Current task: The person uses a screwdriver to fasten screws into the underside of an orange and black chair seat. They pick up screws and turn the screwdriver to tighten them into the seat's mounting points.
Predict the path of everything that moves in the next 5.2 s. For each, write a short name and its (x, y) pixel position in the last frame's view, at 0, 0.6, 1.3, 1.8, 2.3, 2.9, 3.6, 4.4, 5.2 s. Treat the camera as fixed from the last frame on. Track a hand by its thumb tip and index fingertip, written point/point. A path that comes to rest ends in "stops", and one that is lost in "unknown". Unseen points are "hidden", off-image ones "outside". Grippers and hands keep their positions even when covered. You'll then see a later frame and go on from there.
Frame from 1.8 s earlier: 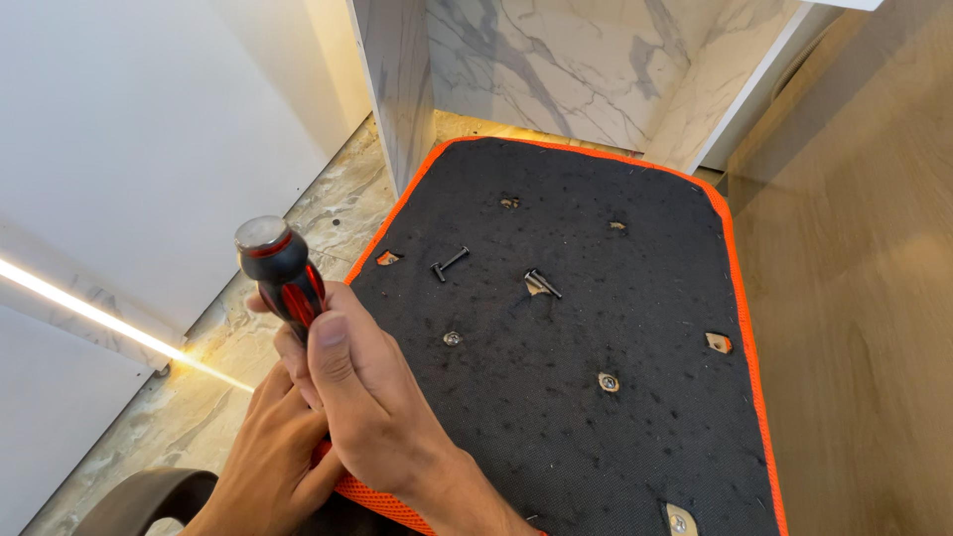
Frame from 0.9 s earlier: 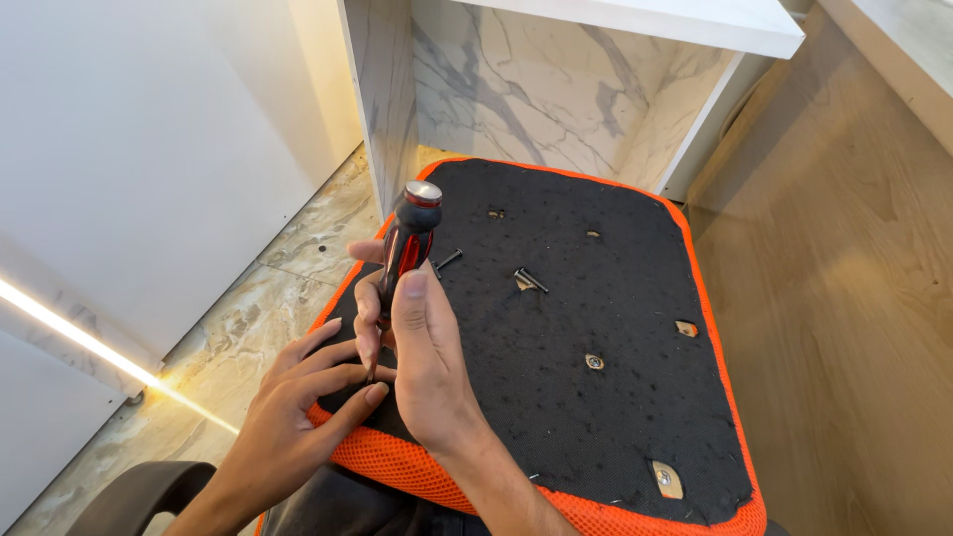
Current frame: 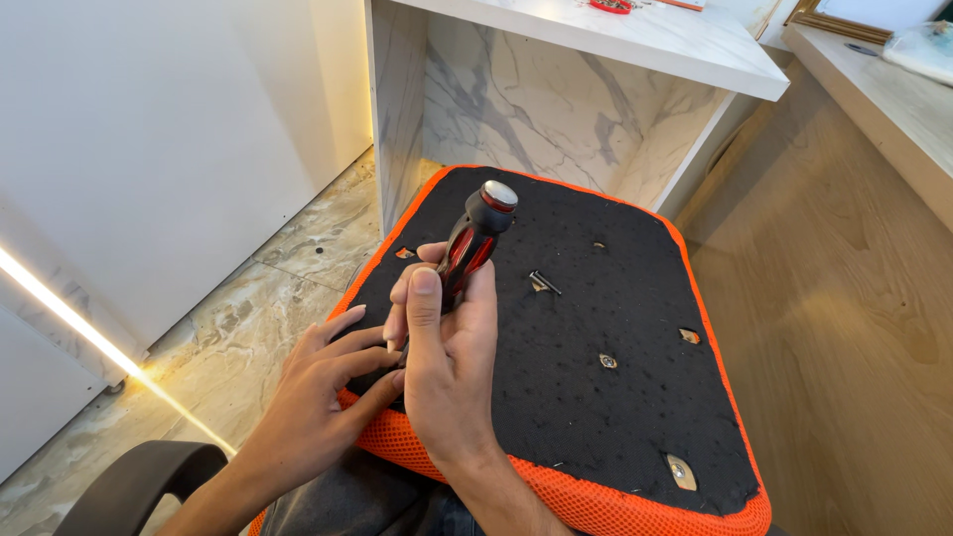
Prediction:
red and black screwdriver: (460, 265) (422, 253) (396, 265) (405, 262) (428, 258) (455, 254) (440, 265) (402, 261) (409, 247)
left hand: (404, 385)/(407, 365) (406, 388)/(407, 361) (395, 380)/(407, 366) (382, 393)/(394, 364) (388, 393)/(402, 359) (410, 377)/(408, 355) (396, 379)/(415, 353) (401, 378)/(400, 357) (411, 382)/(412, 357)
right hand: (435, 269)/(417, 249) (424, 265)/(385, 247) (403, 278)/(361, 270) (390, 275)/(382, 265) (408, 266)/(396, 256) (424, 249)/(471, 131) (413, 274)/(438, 174) (368, 259)/(406, 155) (372, 251)/(400, 140)

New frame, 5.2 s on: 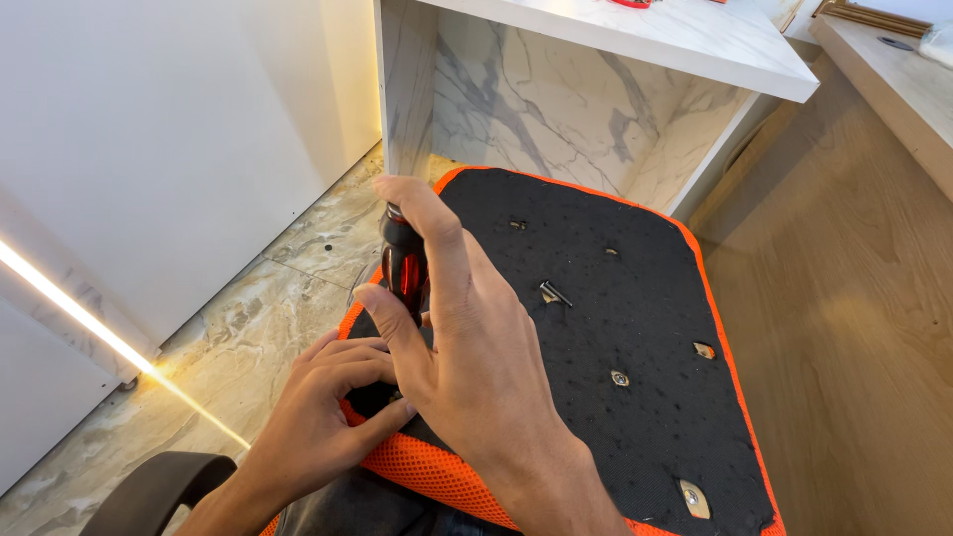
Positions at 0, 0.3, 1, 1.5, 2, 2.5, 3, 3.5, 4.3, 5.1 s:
red and black screwdriver: (405, 283) (419, 275) (421, 286) (432, 318) (449, 318) (424, 322) (445, 319) (453, 309) (458, 320) (460, 328)
dark metal screw: (398, 398) (399, 395) (394, 406) (410, 441) (421, 435) (424, 425) (437, 409) (439, 405) (430, 429) (415, 440)
left hand: (412, 408)/(413, 380) (416, 409)/(414, 386) (384, 351)/(341, 361) (370, 385)/(328, 389) (400, 353)/(404, 301) (424, 373)/(431, 346) (412, 378)/(420, 321) (407, 377)/(414, 331) (417, 370)/(421, 307) (410, 371)/(409, 310)
right hand: (367, 286)/(395, 171) (378, 284)/(421, 165) (387, 298)/(423, 183) (400, 331)/(433, 216) (422, 338)/(458, 215) (396, 346)/(414, 230) (410, 340)/(446, 229) (427, 334)/(452, 224) (430, 342)/(466, 231) (438, 340)/(474, 230)

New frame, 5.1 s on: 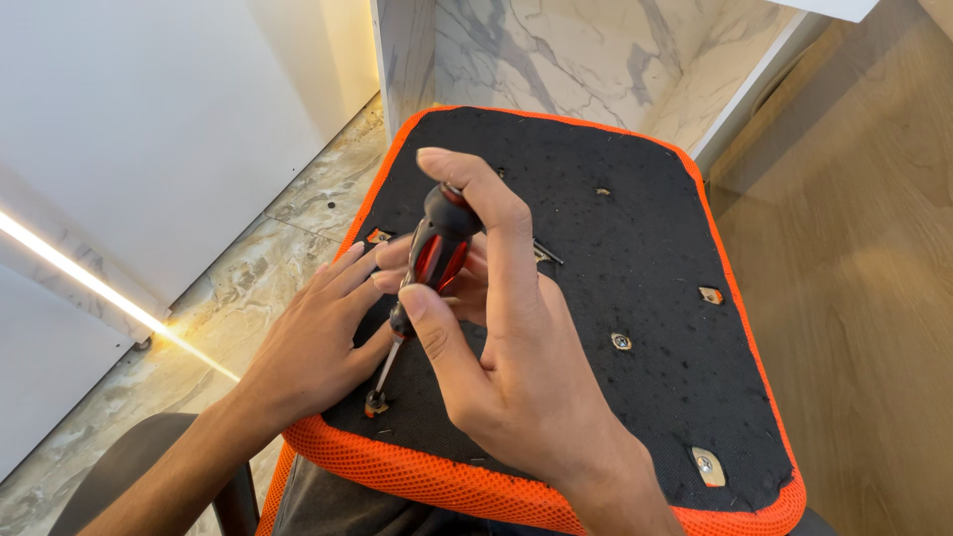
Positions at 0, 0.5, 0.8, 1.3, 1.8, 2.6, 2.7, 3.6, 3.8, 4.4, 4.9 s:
red and black screwdriver: (427, 275) (401, 285) (407, 280) (439, 269) (421, 263) (414, 274) (424, 268) (403, 271) (408, 271) (413, 269) (398, 274)
right hand: (402, 289)/(442, 160) (342, 308)/(403, 164) (357, 301)/(409, 162) (405, 284)/(462, 152) (396, 281)/(443, 138) (384, 294)/(439, 153) (386, 281)/(438, 136) (370, 293)/(408, 140) (374, 301)/(407, 151) (374, 285)/(428, 138) (374, 312)/(399, 149)

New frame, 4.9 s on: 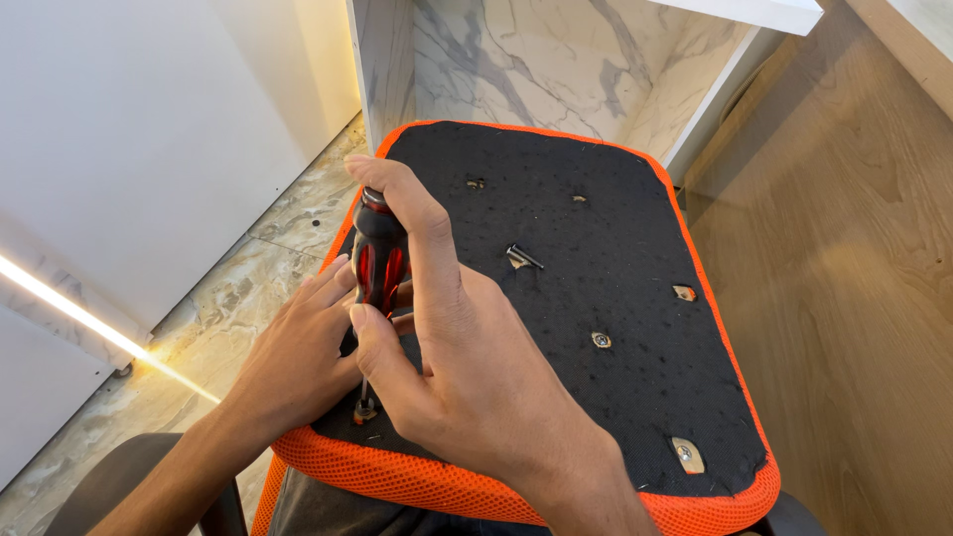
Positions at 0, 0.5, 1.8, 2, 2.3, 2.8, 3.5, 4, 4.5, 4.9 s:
red and black screwdriver: (375, 278) (376, 296) (410, 282) (415, 278) (412, 278) (398, 289) (411, 281) (411, 279) (410, 286) (422, 287)
left hand: (384, 335)/(387, 289) (384, 340)/(389, 310) (387, 330)/(379, 275) (384, 334)/(383, 275) (380, 335)/(384, 268) (389, 330)/(375, 280) stops
right hand: (353, 316)/(371, 161) (382, 365)/(380, 169) (372, 294)/(431, 170) (385, 292)/(432, 160) (389, 295)/(424, 159) (359, 302)/(413, 179) (370, 301)/(428, 175) (376, 292)/(427, 174) (364, 302)/(419, 166) (382, 301)/(434, 177)

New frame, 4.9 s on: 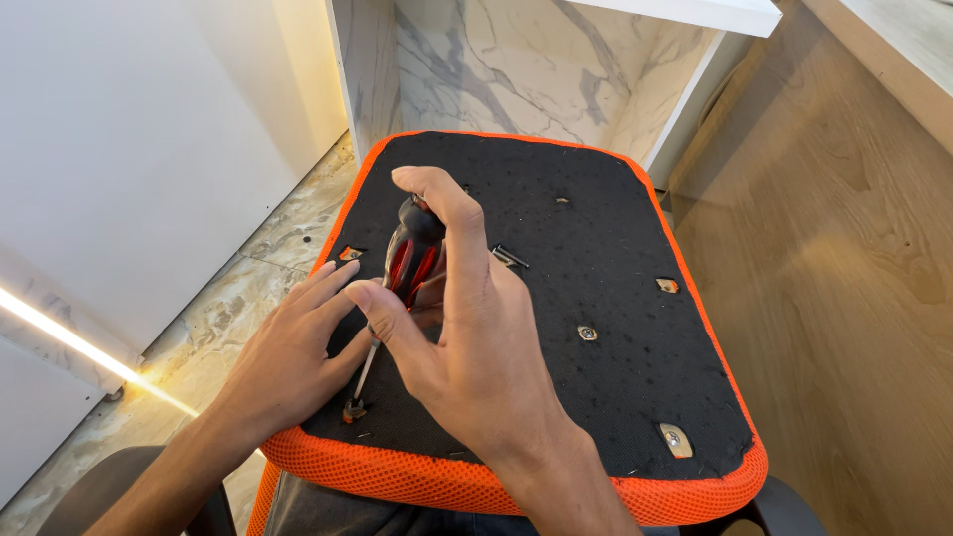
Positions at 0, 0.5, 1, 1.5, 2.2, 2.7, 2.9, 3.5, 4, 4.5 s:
red and black screwdriver: (402, 277) (411, 275) (378, 288) (363, 285) (387, 284) (384, 278) (387, 276) (388, 274) (395, 261) (384, 262)
dark metal screw: (354, 408) (353, 418) (349, 422) (352, 417) (349, 421) (339, 408) (334, 410) (330, 410) hidden hidden
left hand: (373, 335)/(366, 281) (368, 333)/(366, 282) (370, 333)/(361, 288) (375, 342)/(379, 309) (375, 339)/(368, 287) (376, 337)/(371, 282) (377, 337)/(370, 289) (372, 350)/(390, 326) (378, 395)/(383, 390) (370, 415)/(378, 402)
right hand: (366, 292)/(409, 174) (384, 285)/(428, 154) (341, 309)/(389, 174) (328, 304)/(360, 170) (342, 292)/(389, 169) (349, 300)/(397, 161) (357, 300)/(399, 158) (353, 277)/(409, 172) (414, 241)/(383, 221) (392, 266)/(361, 258)

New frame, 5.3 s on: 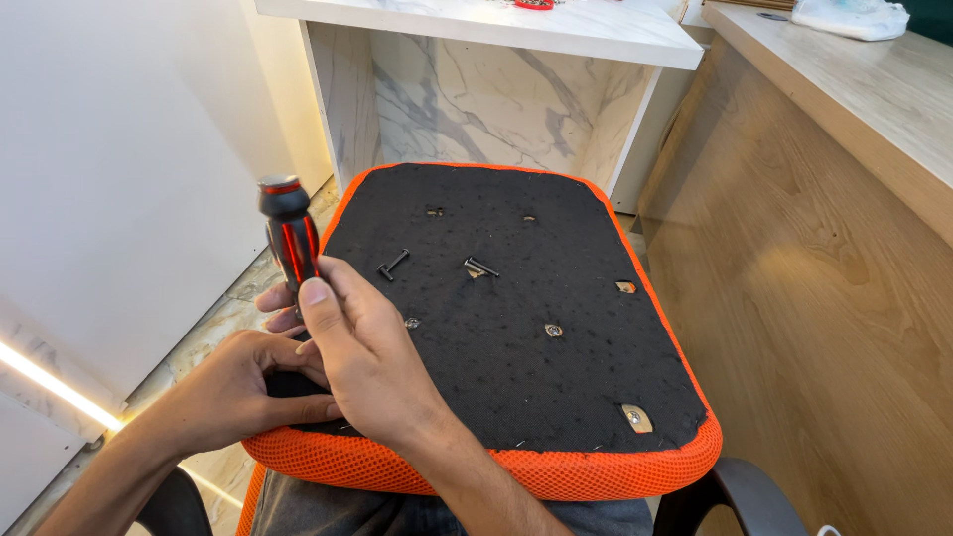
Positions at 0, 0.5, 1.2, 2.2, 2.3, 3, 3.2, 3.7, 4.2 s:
red and black screwdriver: (299, 268) (345, 271) (382, 333) (327, 267) (337, 264) (322, 265) (344, 262) (333, 265) (316, 268)
left hand: (342, 412)/(348, 394) (344, 412)/(360, 393) (347, 416)/(355, 396) (345, 394)/(340, 389) (345, 380)/(337, 384) (344, 378)/(351, 372) (340, 372)/(352, 368) (341, 379)/(355, 364) (343, 388)/(353, 375)
right hand: (307, 284)/(286, 288) (361, 266)/(322, 261) (453, 281)/(373, 285) (319, 276)/(307, 271) (325, 270)/(307, 273) (317, 275)/(306, 265) (342, 264)/(311, 255) (348, 266)/(307, 261) (317, 275)/(297, 266)

